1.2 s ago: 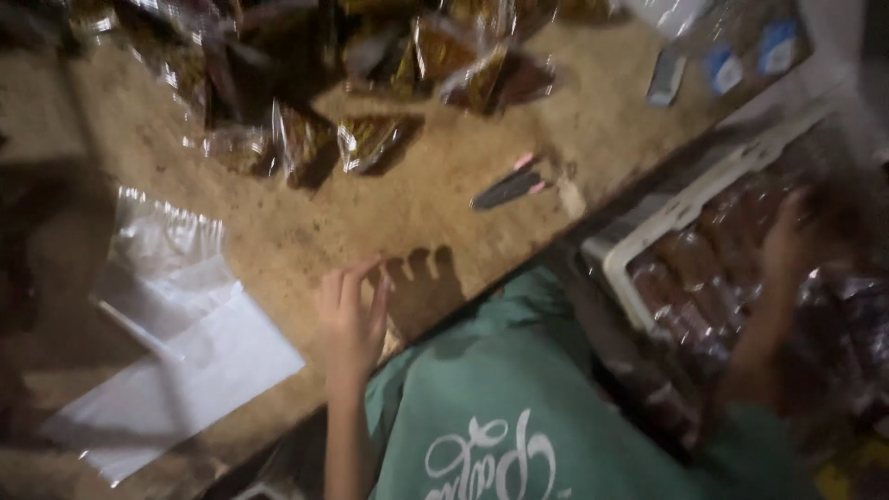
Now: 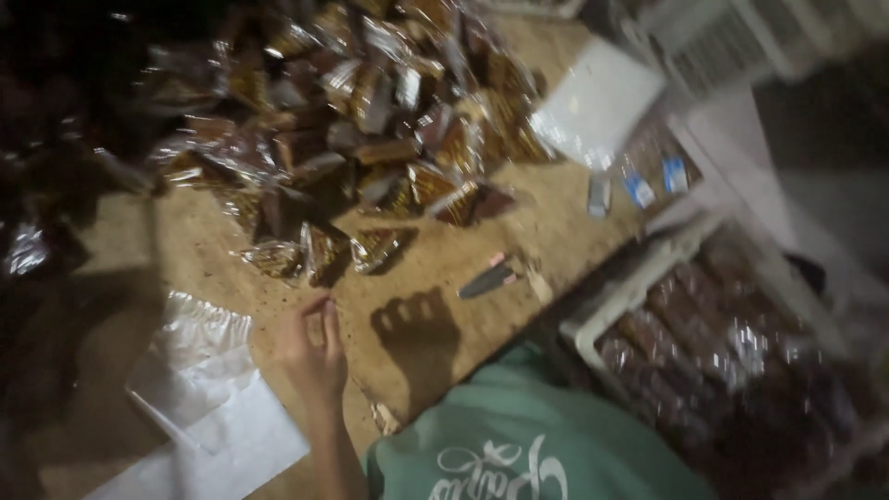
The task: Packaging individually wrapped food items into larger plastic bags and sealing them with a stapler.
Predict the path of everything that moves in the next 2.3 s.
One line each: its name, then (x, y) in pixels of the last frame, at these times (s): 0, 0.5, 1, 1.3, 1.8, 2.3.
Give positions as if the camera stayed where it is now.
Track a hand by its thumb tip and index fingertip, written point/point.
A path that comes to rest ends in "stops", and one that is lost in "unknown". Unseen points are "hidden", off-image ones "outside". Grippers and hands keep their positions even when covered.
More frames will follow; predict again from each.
empty white plastic crate: hidden (794, 395) (759, 369) (724, 355) stops
left hand: (329, 308)/(325, 301) (291, 340)/(287, 335) (211, 414)/(195, 405) outside outside outside
right hand: (722, 259)/(750, 260) (689, 381)/(708, 392) (695, 380)/(754, 380) (613, 321)/(646, 305) (447, 356)/(445, 331) (421, 390)/(419, 371)

